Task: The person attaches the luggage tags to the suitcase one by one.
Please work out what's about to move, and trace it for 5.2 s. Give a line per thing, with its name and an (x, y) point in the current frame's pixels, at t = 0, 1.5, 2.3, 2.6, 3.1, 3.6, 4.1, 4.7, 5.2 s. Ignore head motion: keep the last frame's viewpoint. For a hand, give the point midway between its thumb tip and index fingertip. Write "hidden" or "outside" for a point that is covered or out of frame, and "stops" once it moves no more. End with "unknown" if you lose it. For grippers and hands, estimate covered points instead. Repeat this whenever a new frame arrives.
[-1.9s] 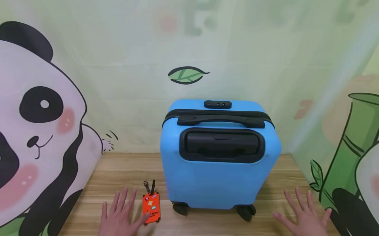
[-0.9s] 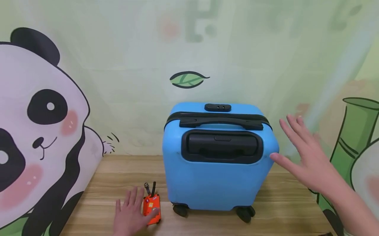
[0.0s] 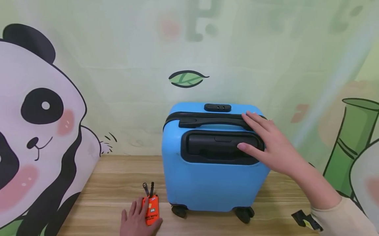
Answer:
orange luggage tag with black strap: (151, 210) (144, 209) (141, 207) (137, 207) (130, 195) (128, 185) (137, 187) (169, 199) (184, 199)
left hand: (157, 201) (148, 198) (144, 197) (141, 196) (137, 182) (136, 172) (142, 170) (173, 175) (186, 174)

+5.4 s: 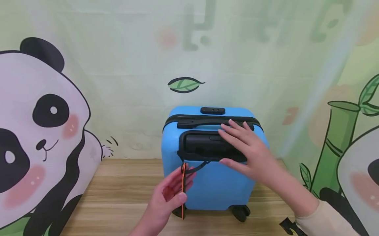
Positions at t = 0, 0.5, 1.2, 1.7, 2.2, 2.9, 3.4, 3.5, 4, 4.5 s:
orange luggage tag with black strap: (184, 190) (186, 189) (187, 188) (188, 188) (191, 188) (196, 186) (196, 178) (198, 177) (201, 173) (199, 173)
left hand: (186, 170) (188, 169) (189, 167) (190, 168) (193, 169) (196, 167) (190, 159) (185, 154) (186, 148) (190, 143)
right hand: (216, 145) (205, 159) (202, 165) (201, 166) (202, 165) (204, 165) (204, 161) stops

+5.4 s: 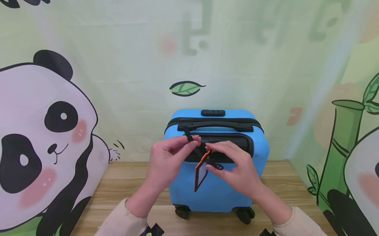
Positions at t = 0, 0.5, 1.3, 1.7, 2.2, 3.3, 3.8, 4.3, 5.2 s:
orange luggage tag with black strap: (201, 171) (206, 169) (221, 165) (224, 166) (224, 158) (220, 153) (218, 153) stops
left hand: (195, 139) (200, 137) (205, 123) (211, 126) (210, 125) (205, 125) stops
right hand: (203, 153) (206, 154) (218, 148) (219, 147) (218, 141) (214, 136) (211, 137) (211, 138) (213, 141)

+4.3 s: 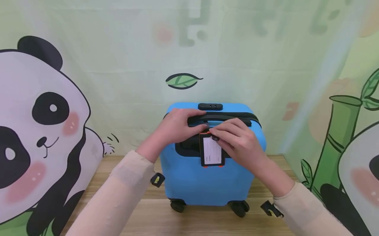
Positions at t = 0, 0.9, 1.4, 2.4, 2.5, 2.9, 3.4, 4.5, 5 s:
orange luggage tag with black strap: (212, 150) (212, 150) (212, 153) (212, 151) (212, 151) (212, 150) (211, 150) (209, 142) (211, 140)
left hand: (203, 119) (202, 120) (199, 117) (195, 116) (195, 116) (193, 117) (201, 114) stops
right hand: (208, 134) (211, 136) (213, 134) (211, 131) (211, 131) (210, 131) (211, 131) (212, 120) (213, 116)

